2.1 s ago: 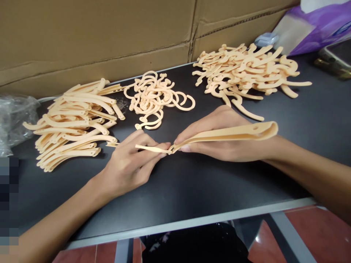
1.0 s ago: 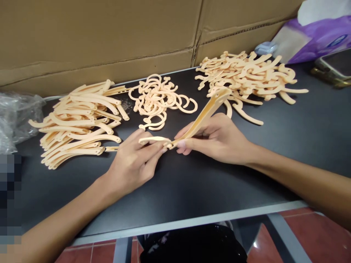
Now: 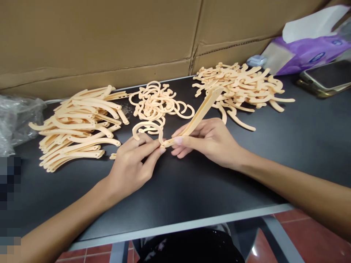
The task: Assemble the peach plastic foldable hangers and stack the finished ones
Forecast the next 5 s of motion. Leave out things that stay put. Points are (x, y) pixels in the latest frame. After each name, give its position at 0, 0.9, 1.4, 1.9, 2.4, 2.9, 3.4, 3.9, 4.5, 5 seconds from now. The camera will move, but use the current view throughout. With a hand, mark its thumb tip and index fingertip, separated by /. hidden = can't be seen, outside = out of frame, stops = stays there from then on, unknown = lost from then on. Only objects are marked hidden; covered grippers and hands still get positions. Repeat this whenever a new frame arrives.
left hand: (163, 148)/(165, 149) (158, 146)/(165, 139) (161, 155)/(166, 148) (161, 152)/(162, 147) (150, 239)/(146, 198) (160, 234)/(148, 185) stops
right hand: (172, 147)/(172, 141) (184, 133)/(186, 133) (183, 152)/(185, 154) (176, 147)/(185, 150) (213, 212)/(210, 180) (200, 222)/(203, 172) (202, 225)/(204, 172) stops

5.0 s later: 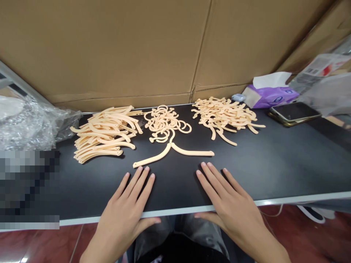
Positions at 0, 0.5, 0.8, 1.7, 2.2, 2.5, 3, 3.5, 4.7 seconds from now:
peach notched hanger end piece: (226, 139) (226, 139) (226, 139) (226, 139) (226, 139) (226, 139) (228, 147) (226, 158) (230, 152)
left hand: (161, 218)/(155, 176) (158, 216)/(156, 177) (163, 184)/(161, 160) (165, 148)/(163, 149) (168, 149)/(167, 140) (168, 148)/(168, 142) stops
right hand: (194, 212)/(197, 172) (194, 212)/(196, 172) (194, 212)/(197, 172) (194, 211)/(197, 173) (230, 178)/(218, 168) (232, 155)/(226, 144) (233, 157)/(228, 149) (224, 164)/(226, 153) (238, 155)/(232, 154)

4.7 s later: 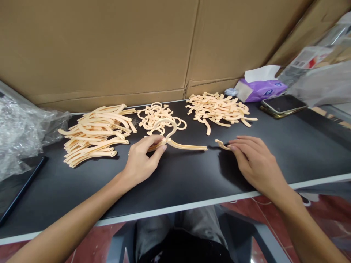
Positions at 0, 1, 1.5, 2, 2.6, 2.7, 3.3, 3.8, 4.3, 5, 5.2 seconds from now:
peach foldable hanger with hook and two arms: (167, 140) (155, 129) (156, 127) (157, 125) (140, 155) (140, 159) (139, 158) (132, 147) (132, 143) (130, 146) (130, 146)
peach notched hanger end piece: (225, 147) (193, 136) (196, 132) (197, 131) (189, 135) (184, 136) (187, 141) (190, 144) (191, 144) (188, 148) (187, 148)
left hand: (165, 147)/(164, 141) (152, 136)/(151, 128) (149, 134)/(152, 127) (174, 156)/(176, 151) (172, 151)/(164, 162) (173, 154)/(166, 163) (173, 156)/(167, 164) (170, 148)/(169, 159) (171, 147)/(176, 145) (175, 154)/(176, 147) (175, 153)/(176, 145)
right hand: (233, 149)/(227, 148) (183, 145)/(189, 144) (186, 139)/(201, 140) (183, 144)/(195, 142) (186, 135)/(186, 141) (186, 136)/(187, 142) (187, 141)/(188, 147) (187, 144)/(193, 150) (188, 143)/(194, 151) (185, 150)/(191, 156) (185, 150)/(191, 155)

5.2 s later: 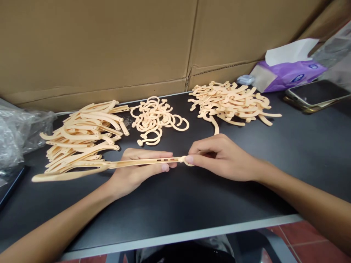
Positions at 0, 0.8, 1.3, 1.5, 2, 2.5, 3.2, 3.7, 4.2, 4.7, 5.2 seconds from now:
peach foldable hanger with hook and two arms: (108, 165) (117, 168) (112, 157) (110, 159) (110, 158) (112, 158) (112, 160) (113, 156) (114, 150) stops
peach notched hanger end piece: (188, 161) (185, 165) (187, 161) (187, 161) (188, 162) (186, 161) (186, 162) (185, 162) (182, 160) (181, 160) (180, 164)
left hand: (172, 167)/(174, 155) (172, 172)/(175, 161) (169, 167)/(172, 157) (169, 167)/(172, 157) (169, 167)/(173, 157) (170, 166)/(175, 156) (171, 158)/(174, 157) stops
right hand: (185, 163)/(193, 168) (184, 163)/(199, 172) (185, 162)/(199, 169) (185, 162)/(198, 168) (184, 161)/(197, 168) (184, 162)/(195, 169) (185, 161)/(195, 169) (184, 160)/(192, 169) (183, 159)/(190, 167) (183, 160)/(191, 165) (189, 162)/(197, 172)

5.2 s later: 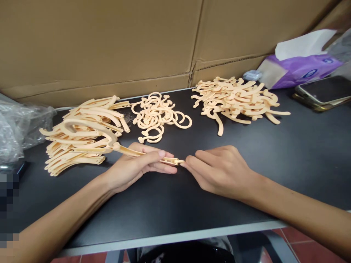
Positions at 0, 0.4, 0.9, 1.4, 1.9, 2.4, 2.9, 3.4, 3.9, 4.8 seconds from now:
peach foldable hanger with hook and two arms: (113, 146) (116, 146) (112, 144) (113, 143) (111, 145) (125, 128) (139, 139) (137, 126) (128, 148) (139, 150)
peach notched hanger end piece: (182, 162) (182, 163) (181, 156) (185, 154) (184, 157) (197, 145) (204, 148) (213, 150) (219, 146) (229, 174)
left hand: (171, 154)/(175, 159) (173, 157)/(177, 160) (167, 149)/(174, 152) (171, 155)/(175, 150) (171, 160)/(176, 154) (173, 163)/(177, 155) (182, 202)/(192, 195) (172, 173)/(171, 144) (154, 146)/(167, 154) (174, 168)/(172, 167)
right hand: (192, 161)/(200, 171) (187, 162)/(198, 170) (186, 157)/(196, 165) (185, 154)/(191, 162) (178, 156)/(203, 165) (191, 144)/(208, 153) (198, 146)/(221, 154) (199, 149)/(216, 157) (225, 110)/(225, 125) (218, 127)/(222, 133)

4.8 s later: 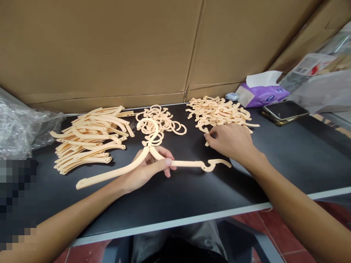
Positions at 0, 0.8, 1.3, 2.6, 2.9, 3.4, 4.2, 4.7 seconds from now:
peach foldable hanger with hook and two arms: (149, 148) (149, 147) (150, 146) (170, 124) (171, 125) (182, 131) (185, 114) (191, 135)
peach notched hanger end piece: (215, 163) (213, 163) (204, 161) hidden (239, 130) hidden hidden hidden
peach notched hanger end piece: (207, 134) (210, 125) (187, 153) (176, 180) (176, 180) (159, 171) (136, 143) (148, 154)
left hand: (175, 160)/(173, 162) (173, 160)/(173, 160) (174, 155)/(175, 151) (177, 170)/(177, 158) (177, 167)/(180, 160) (172, 155)/(180, 150) (155, 141)/(150, 143) (162, 152)/(159, 157)
right hand: (208, 134)/(212, 140) (216, 125)/(217, 128) (188, 153)/(193, 154) (187, 147)/(184, 145) (191, 142)/(187, 140) (196, 135)/(195, 134) (203, 129)/(203, 127) (200, 133)/(199, 131)

